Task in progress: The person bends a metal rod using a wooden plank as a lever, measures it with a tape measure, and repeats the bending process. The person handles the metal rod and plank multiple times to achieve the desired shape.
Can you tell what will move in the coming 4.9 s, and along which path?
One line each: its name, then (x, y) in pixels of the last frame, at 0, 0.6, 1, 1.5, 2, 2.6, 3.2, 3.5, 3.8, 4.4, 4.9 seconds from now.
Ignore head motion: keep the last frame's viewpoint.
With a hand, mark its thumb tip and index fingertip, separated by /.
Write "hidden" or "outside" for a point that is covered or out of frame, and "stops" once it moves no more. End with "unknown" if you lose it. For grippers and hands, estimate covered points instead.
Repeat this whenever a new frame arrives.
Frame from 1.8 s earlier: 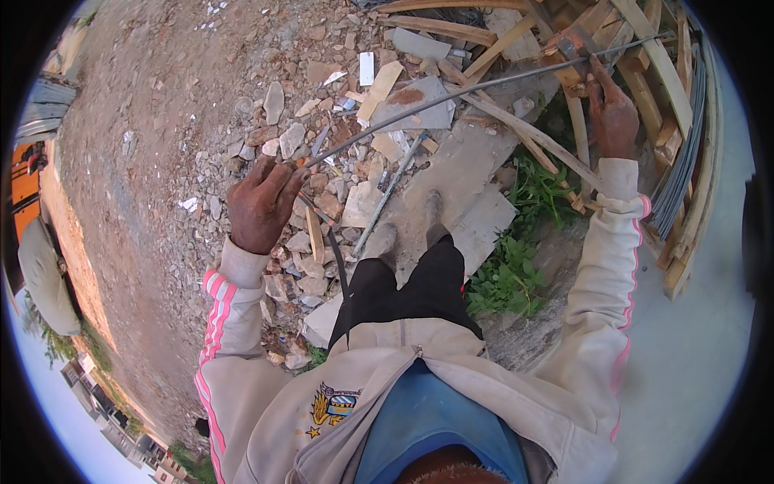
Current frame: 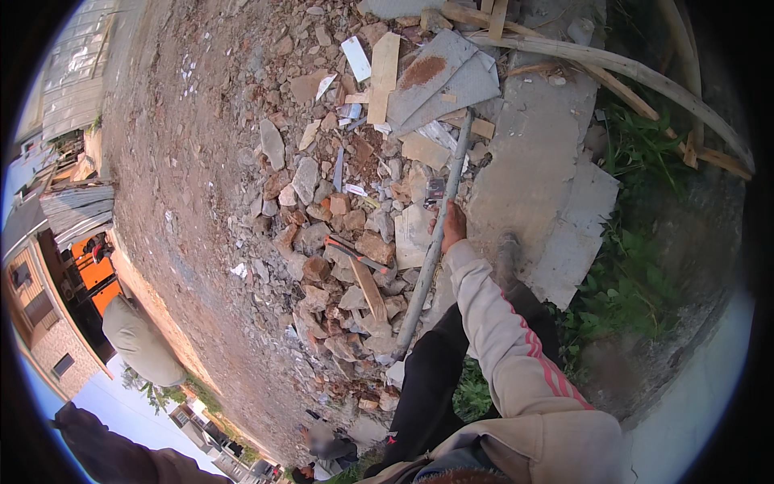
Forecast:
pale blue metal bending pipe: (437, 236) (645, 341) hidden hidden hidden hidden hidden hidden (661, 409) (463, 391) (306, 166)
left hand: (69, 408)/(64, 392) (101, 387)/(99, 382) (101, 369)/(104, 363) (113, 377)/(111, 371) (114, 382)/(112, 376) (72, 322)/(74, 314) unknown
right hand: (447, 198)/(440, 200) (605, 442)/(606, 427) unknown

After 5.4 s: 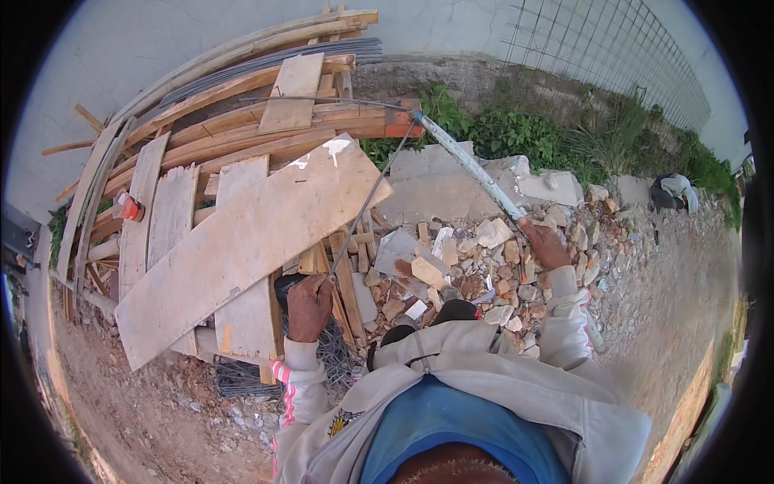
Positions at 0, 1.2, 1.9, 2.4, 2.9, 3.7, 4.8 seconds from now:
thin steel rebar rod: (412, 117) (404, 121) (393, 124) (403, 121) (395, 118) (242, 9) hidden
pale blue metal bending pipe: (472, 167) (483, 209) (489, 257) (509, 253) (507, 265) (506, 243) (381, 255)
left hand: (331, 282)/(328, 282) (356, 281)/(347, 286) (366, 226)/(356, 230) (374, 207)/(361, 202) (391, 150)/(380, 145) (258, 173)/(203, 170) unknown
right hand: (525, 220)/(528, 239) (515, 252)/(519, 254) (510, 267)/(513, 264) (526, 267)/(530, 269) (526, 285)/(531, 284) (524, 256)/(527, 260) (346, 215)/(343, 226)

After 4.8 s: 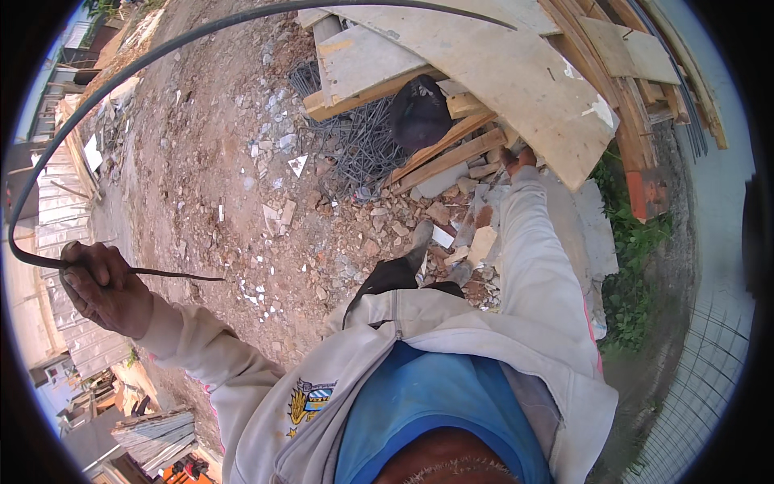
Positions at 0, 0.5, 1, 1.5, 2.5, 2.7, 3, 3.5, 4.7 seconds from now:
thin steel rebar rod: (54, 143) (86, 147) (94, 85) (60, 117) (662, 184) (658, 182) (658, 180) (656, 178) (643, 156)
left hand: (70, 272)/(77, 240) (94, 225)/(105, 206) (94, 180)/(114, 158) (86, 254)/(116, 218) (526, 171)/(519, 162) (524, 162)/(519, 153) (522, 143)/(511, 134) (520, 137)/(508, 127) (609, 150)/(619, 141)
right hand: (525, 139)/(513, 139) (507, 135)/(503, 136) (384, 29)/outside (491, 137)/(479, 88) (652, 269)/(653, 261) (647, 274)/(649, 265) (642, 273)/(643, 266) (640, 276)/(640, 270) (641, 252)/(640, 243)

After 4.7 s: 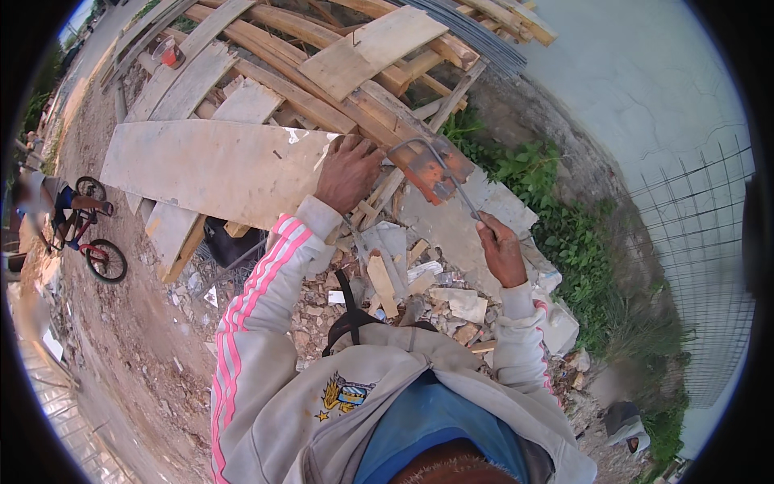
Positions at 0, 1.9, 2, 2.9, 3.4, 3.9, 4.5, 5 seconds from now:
left hand: (376, 167)/(383, 150) (382, 166)/(388, 151) (382, 166)/(388, 152) (389, 161)/(389, 154) (390, 154)/(392, 144) (393, 154)/(393, 143) (382, 158)/(383, 146) (375, 165)/(380, 148)
right hand: (479, 225)/(477, 215) (478, 237)/(480, 228) (478, 236)/(480, 227) (585, 244)/(583, 174) unknown

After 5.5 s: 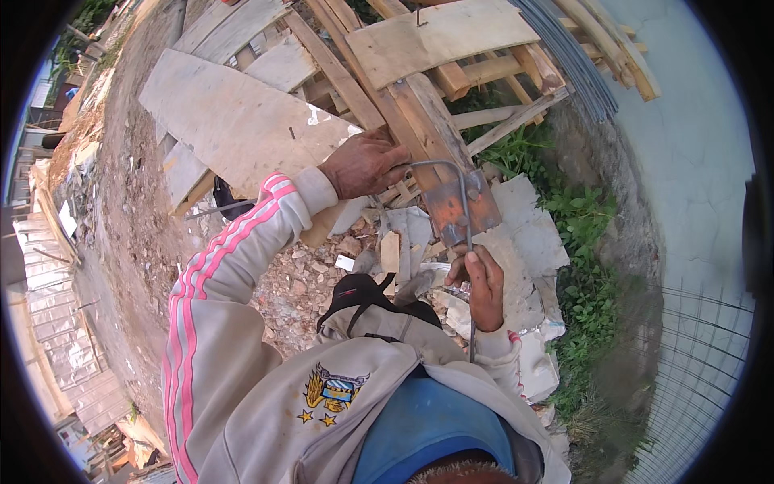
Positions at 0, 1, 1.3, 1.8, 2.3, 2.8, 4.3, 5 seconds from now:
thin steel rebar rod: (453, 165) (457, 167) (458, 166) (458, 166) (472, 161) (456, 156) (487, 159) (494, 150)
left hand: (402, 174)/(402, 160) (405, 174)/(407, 161) (403, 174)/(406, 161) (406, 175)/(406, 160) (415, 172)/(415, 158) (407, 169)/(407, 155) (427, 169)/(427, 141) (240, 211)/(238, 206)
right hand: (474, 254)/(455, 253) (475, 255)/(456, 253) (476, 255)/(457, 253) (475, 255)/(458, 252) (484, 248)/(466, 246) (474, 246)/(457, 245) (486, 303)/(505, 283) (506, 283)/(519, 266)

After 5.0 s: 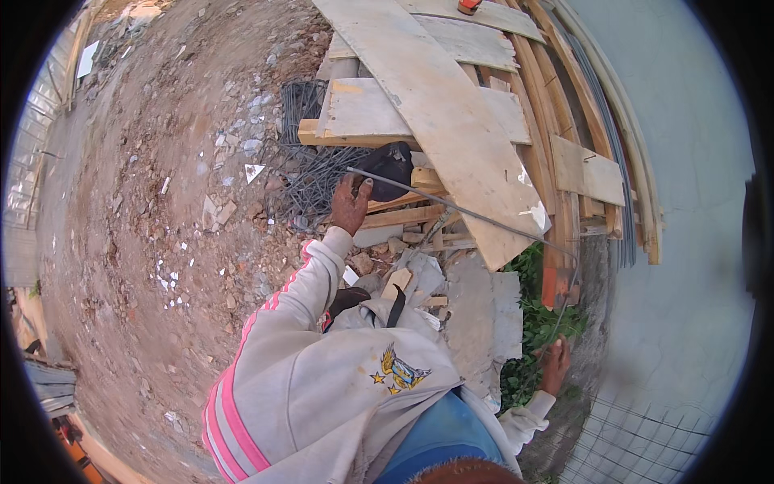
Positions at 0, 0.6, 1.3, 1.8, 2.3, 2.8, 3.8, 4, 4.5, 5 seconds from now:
black cap: (386, 172) (389, 182) (391, 192) (373, 184) (402, 242) (401, 260) (406, 261) (403, 263) (405, 260) (380, 216)
teal tape measure: hidden hidden (375, 169) (375, 169) (375, 169) (388, 165) (385, 174) (393, 182) (361, 203) (328, 226)
left hand: (371, 185)/(363, 177) (390, 173)/(388, 158) (389, 186)/(390, 189) (388, 195)/(391, 180) (400, 249)/(410, 236) (398, 168)/(395, 157) (389, 172)/(386, 169) (394, 172)/(391, 174) (397, 188)/(396, 182) (328, 201)/(329, 208)
right hand: (561, 340)/(560, 333) (557, 335)/(557, 332) (551, 326)/(553, 318) (416, 259)/(417, 250) (416, 236)/(422, 242) (419, 254)/(428, 252) (419, 265)/(428, 257) (420, 267)/(429, 259) (426, 261)/(433, 255) (416, 220)/(419, 214)

